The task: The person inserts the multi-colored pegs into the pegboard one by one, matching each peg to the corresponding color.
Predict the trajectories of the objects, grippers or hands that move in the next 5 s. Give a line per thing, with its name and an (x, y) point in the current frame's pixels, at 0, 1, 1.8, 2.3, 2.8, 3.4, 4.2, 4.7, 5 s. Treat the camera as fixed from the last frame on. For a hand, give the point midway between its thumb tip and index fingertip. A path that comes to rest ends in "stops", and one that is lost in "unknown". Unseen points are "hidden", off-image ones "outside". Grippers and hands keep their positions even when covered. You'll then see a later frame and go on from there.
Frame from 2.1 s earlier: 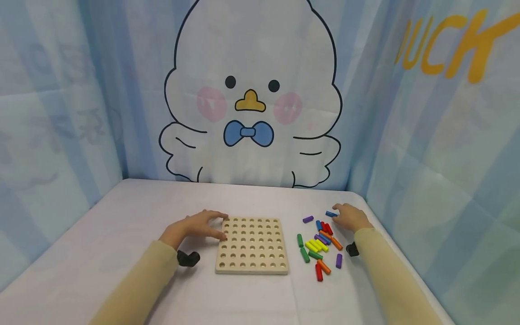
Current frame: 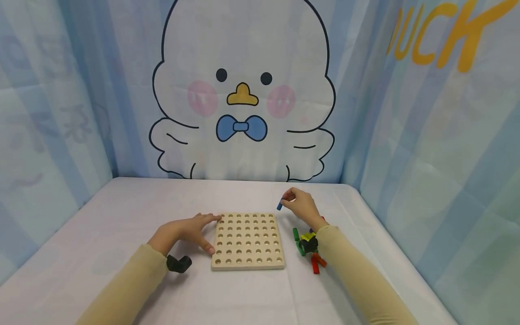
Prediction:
blue peg: (280, 205) (273, 212) stops
blue peg: (319, 233) (319, 233) (319, 233) (319, 233) (319, 233) (319, 233) (319, 233) (314, 224) (311, 220)
right hand: (284, 200) (278, 208) (276, 207) (279, 207) (298, 208) (317, 224) (316, 228) (313, 228) (309, 224)

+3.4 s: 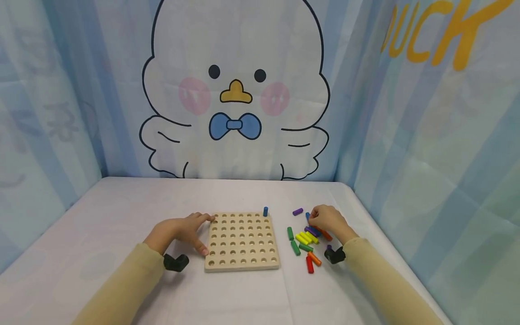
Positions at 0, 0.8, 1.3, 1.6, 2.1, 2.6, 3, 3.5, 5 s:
blue peg: (314, 231) (314, 231) (308, 223) (305, 219) (296, 212) (273, 208) (263, 206) (259, 210) (258, 211)
right hand: (312, 223) (311, 227) (308, 227) (303, 223) (292, 214) (276, 203) (267, 201) (263, 203) (280, 204)

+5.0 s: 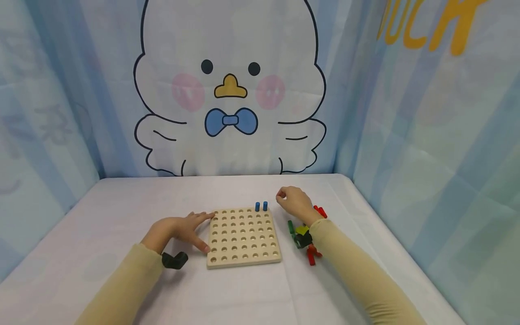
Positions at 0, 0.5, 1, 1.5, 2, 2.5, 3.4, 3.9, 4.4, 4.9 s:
blue peg: hidden hidden hidden hidden hidden (291, 193) (273, 192) (261, 194) (254, 197) (253, 201)
right hand: (279, 199) (295, 199) (303, 203) (304, 202) (299, 198) (291, 194) (275, 187) (266, 189) (261, 192) (258, 195)

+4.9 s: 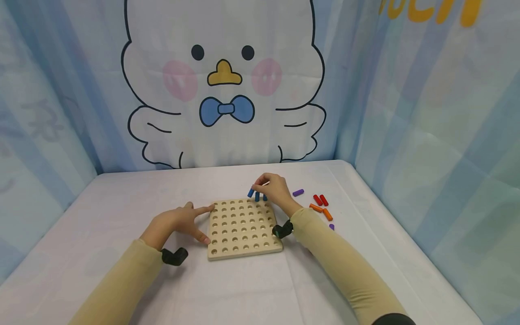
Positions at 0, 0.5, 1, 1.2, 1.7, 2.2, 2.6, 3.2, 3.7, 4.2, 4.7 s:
right hand: (256, 186) (252, 191) (252, 192) (252, 192) (252, 192) (251, 194) (256, 192) (268, 188) (289, 188) (310, 193) (311, 194)

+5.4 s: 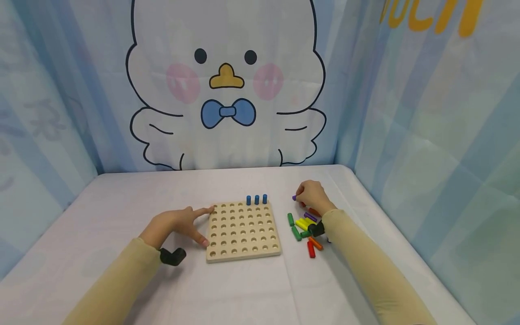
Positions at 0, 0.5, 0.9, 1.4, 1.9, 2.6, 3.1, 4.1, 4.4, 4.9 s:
red peg: hidden (282, 201) (273, 203) (268, 204) stops
red peg: (324, 204) (324, 204) (324, 204) (324, 204) (324, 204) (324, 204) hidden hidden (322, 198) (309, 193)
right hand: (297, 197) (283, 194) (275, 195) (271, 197) (268, 194) (278, 193) (300, 191) (321, 205) (319, 203) (307, 195)

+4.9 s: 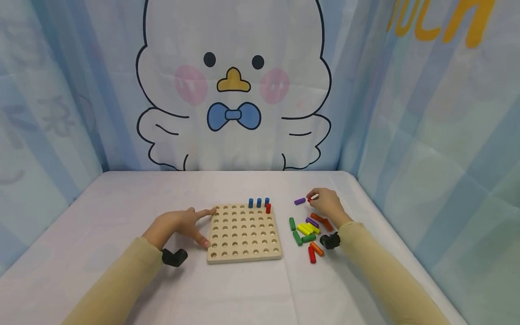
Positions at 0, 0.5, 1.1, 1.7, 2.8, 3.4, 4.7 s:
red peg: (312, 198) (294, 195) (282, 194) (265, 200) (260, 208) stops
right hand: (309, 200) (297, 196) (287, 192) (270, 196) (263, 201) (270, 201) (310, 251)

